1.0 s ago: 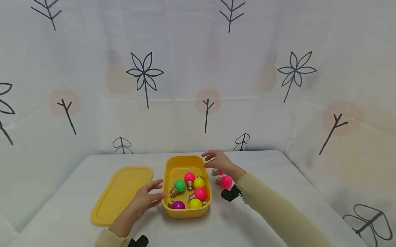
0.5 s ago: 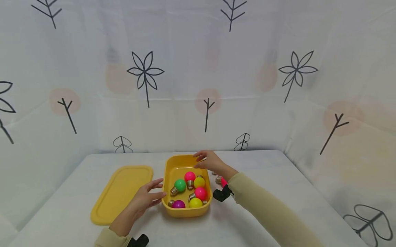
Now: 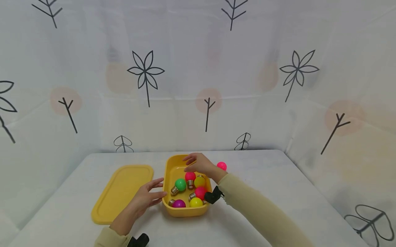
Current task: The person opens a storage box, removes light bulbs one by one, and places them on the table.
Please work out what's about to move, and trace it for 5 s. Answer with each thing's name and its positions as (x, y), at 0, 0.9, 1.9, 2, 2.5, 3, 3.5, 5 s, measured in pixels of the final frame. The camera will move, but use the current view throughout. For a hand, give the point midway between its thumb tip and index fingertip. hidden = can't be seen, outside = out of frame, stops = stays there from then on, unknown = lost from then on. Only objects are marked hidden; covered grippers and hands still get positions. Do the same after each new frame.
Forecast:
green light bulb: (180, 185) (180, 185) (176, 190) (177, 189) (179, 180) (187, 173) (198, 167) (231, 166)
right hand: (189, 166) (182, 178) (181, 190) (181, 189) (184, 180) (193, 172) (204, 166) (238, 166)

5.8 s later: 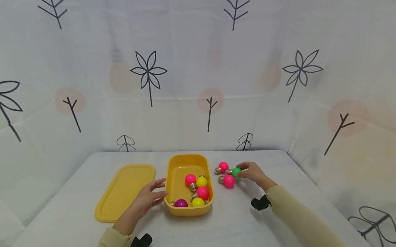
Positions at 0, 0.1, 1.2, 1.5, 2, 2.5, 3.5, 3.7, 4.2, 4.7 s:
right hand: (243, 173) (242, 173) (243, 168) (241, 165) (233, 162) (221, 160) (195, 164) (191, 167) (191, 177) (192, 183)

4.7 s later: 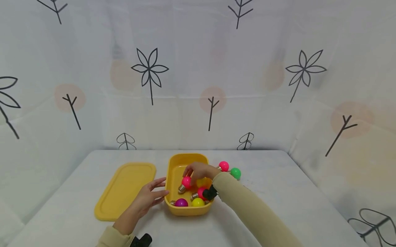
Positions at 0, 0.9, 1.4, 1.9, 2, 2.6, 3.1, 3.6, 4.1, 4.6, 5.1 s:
pink light bulb: (186, 183) (190, 176) (201, 171) (214, 169) (216, 169) (232, 168) (245, 169) (249, 172) (249, 176) stops
right hand: (192, 182) (196, 175) (207, 171) (220, 169) (223, 170) (238, 168) (253, 170) (259, 172) (259, 175) (260, 175) (261, 169)

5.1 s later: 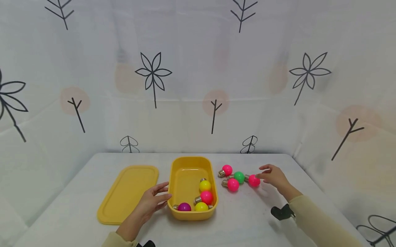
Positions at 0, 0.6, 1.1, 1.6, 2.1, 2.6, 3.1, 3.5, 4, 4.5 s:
yellow light bulb: (205, 186) (205, 186) (205, 186) (205, 186) (205, 186) (205, 186) (205, 186) (205, 186) (193, 185) (187, 178)
right hand: (265, 173) (259, 165) (250, 162) (241, 161) (230, 161) (221, 163) (212, 165) (204, 170) (196, 174) (196, 177)

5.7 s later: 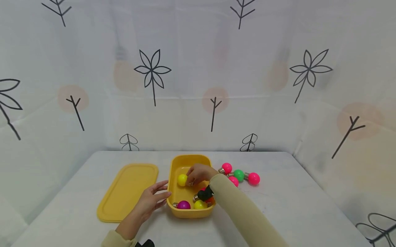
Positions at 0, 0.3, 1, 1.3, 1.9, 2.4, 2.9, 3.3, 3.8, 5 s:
yellow light bulb: (183, 180) (181, 177) (178, 175) (183, 177) (196, 179) (211, 178) (227, 178) (236, 177) (244, 180) (246, 184)
right hand: (192, 182) (189, 178) (188, 177) (192, 179) (205, 181) (220, 180) (237, 180) (246, 180) (254, 183) (258, 187)

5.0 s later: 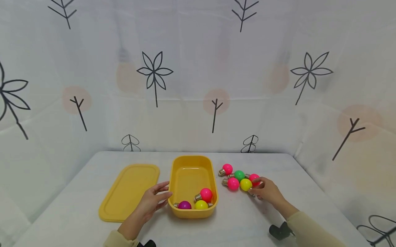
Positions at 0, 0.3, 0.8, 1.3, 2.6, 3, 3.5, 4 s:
pink light bulb: (205, 195) (205, 195) (205, 195) (205, 195) (205, 195) (205, 195) (197, 195) (192, 192)
right hand: (259, 188) (260, 184) (253, 175) (242, 170) (210, 166) (200, 174) (193, 181) (194, 185)

